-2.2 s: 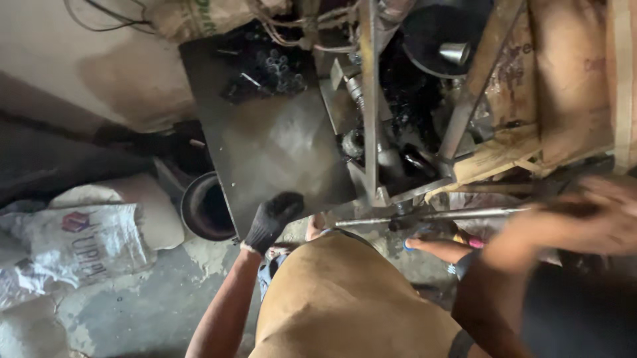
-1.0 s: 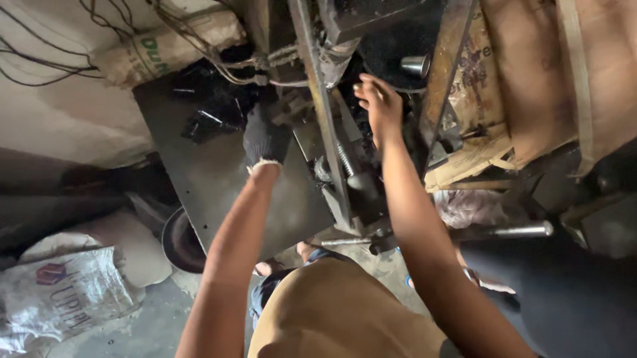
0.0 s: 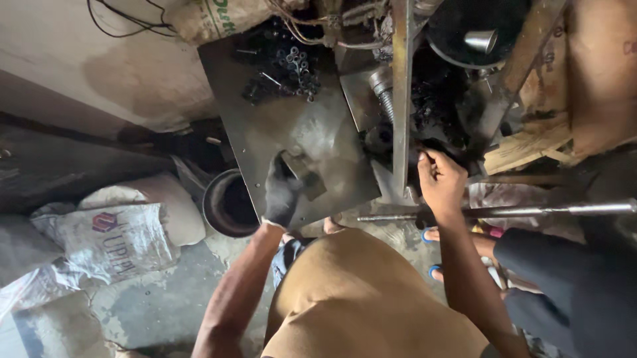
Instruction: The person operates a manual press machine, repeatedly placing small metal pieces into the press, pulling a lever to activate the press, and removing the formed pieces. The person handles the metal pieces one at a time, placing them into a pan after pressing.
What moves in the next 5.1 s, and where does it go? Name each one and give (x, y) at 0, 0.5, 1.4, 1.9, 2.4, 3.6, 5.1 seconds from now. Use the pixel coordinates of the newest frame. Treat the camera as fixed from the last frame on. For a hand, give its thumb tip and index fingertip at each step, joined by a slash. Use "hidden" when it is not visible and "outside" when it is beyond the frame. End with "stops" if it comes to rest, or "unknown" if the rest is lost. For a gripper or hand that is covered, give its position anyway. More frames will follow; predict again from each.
steel mold block: (305, 177) (325, 172) (302, 179) (300, 184) (303, 181) (290, 179) (348, 59)
black molded plastic piece: hidden hidden (312, 168) (302, 182) (307, 76) hidden hidden
left hand: (314, 175)/(296, 149) (334, 185)/(329, 137) (302, 209)/(267, 166) (297, 218)/(261, 172) (306, 218)/(263, 176) (286, 205)/(266, 161) (344, 75)/(325, 56)
right hand: (421, 154)/(423, 150) (421, 150)/(424, 147) (320, 180)/(317, 178) (317, 185)/(313, 183) (327, 93)/(326, 93) (304, 199)/(284, 166) (416, 145)/(418, 144)

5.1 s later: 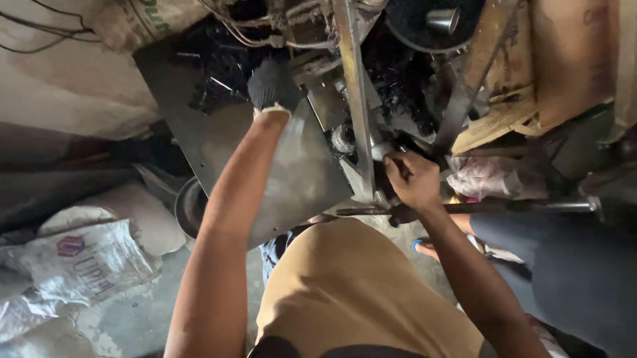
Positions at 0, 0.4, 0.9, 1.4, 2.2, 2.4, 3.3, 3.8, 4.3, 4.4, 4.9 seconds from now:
long steel lever bar: (463, 208) (463, 208) (463, 208) (463, 208) (447, 199) (438, 197) (438, 183) (433, 206) (390, 206) (393, 205) (381, 200)
left hand: (306, 88)/(284, 68) (306, 85)/(284, 67) (308, 79)/(294, 70) (318, 82)/(309, 79) (280, 171)/(276, 155) (258, 213)/(254, 202) (326, 238)/(328, 218) (337, 243)/(332, 240) (306, 267)/(294, 270) (314, 270)/(305, 264) (343, 237)/(339, 237)
right hand: (387, 160)/(389, 158) (384, 163)/(389, 161) (387, 161)/(391, 160) (389, 162)/(397, 172) (473, 223)/(479, 212) (453, 218)/(472, 204) (556, 176)/(561, 169) (558, 155)/(564, 141) (501, 143)/(486, 142) (509, 138)/(491, 138) (509, 135)/(502, 131)

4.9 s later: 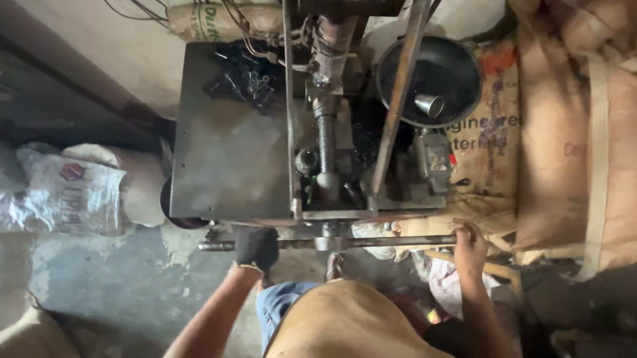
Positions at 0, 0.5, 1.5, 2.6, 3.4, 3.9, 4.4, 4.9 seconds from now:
long steel lever bar: (333, 243) (332, 240) (332, 248) (333, 252) (334, 250) (335, 245) (339, 254) (336, 241)
left hand: (272, 243)/(271, 243) (269, 245)/(267, 245) (282, 256)/(271, 256) (282, 256)/(270, 256) (284, 253)/(270, 256) (284, 254)/(274, 252) (281, 255)/(272, 255) (287, 246)/(276, 247)
right hand: (464, 225)/(461, 220) (432, 156)/(435, 146) (432, 146)/(434, 141) (435, 146)/(439, 138) (438, 145)/(440, 138) (442, 141)/(442, 136) (468, 144)/(463, 136) (448, 173)/(456, 172)

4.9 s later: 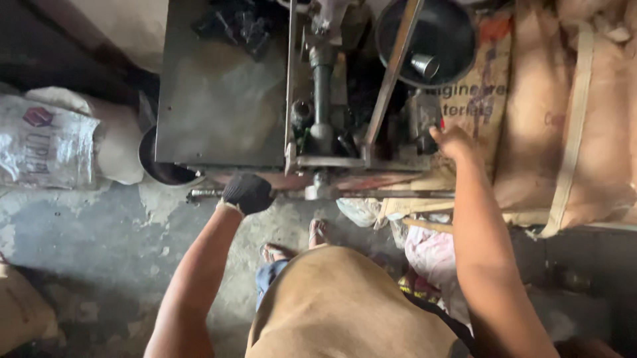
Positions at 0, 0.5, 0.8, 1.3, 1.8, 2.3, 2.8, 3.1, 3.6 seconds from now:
long steel lever bar: (323, 193) (324, 193) (320, 193) (326, 193) (326, 192) (324, 188) (351, 197) (335, 192) (372, 197)
small steel cup: (425, 66) (425, 66) (425, 66) (418, 58) outside (396, 44) stops
left hand: (275, 195)/(263, 196) (272, 197)/(264, 196) (251, 195)/(242, 193) (233, 194)/(225, 192) (237, 197)/(228, 192) (236, 192)/(227, 193) (249, 203)/(243, 205) (246, 200)/(251, 191) (206, 152)/(211, 144)
right hand: (435, 126)/(443, 126) (443, 137)/(445, 133) (447, 139)/(453, 130) (406, 66)/(405, 62) outside (506, 64)/(521, 61) (521, 172)/(497, 174) (498, 198)/(455, 200) (278, 187)/(278, 177)

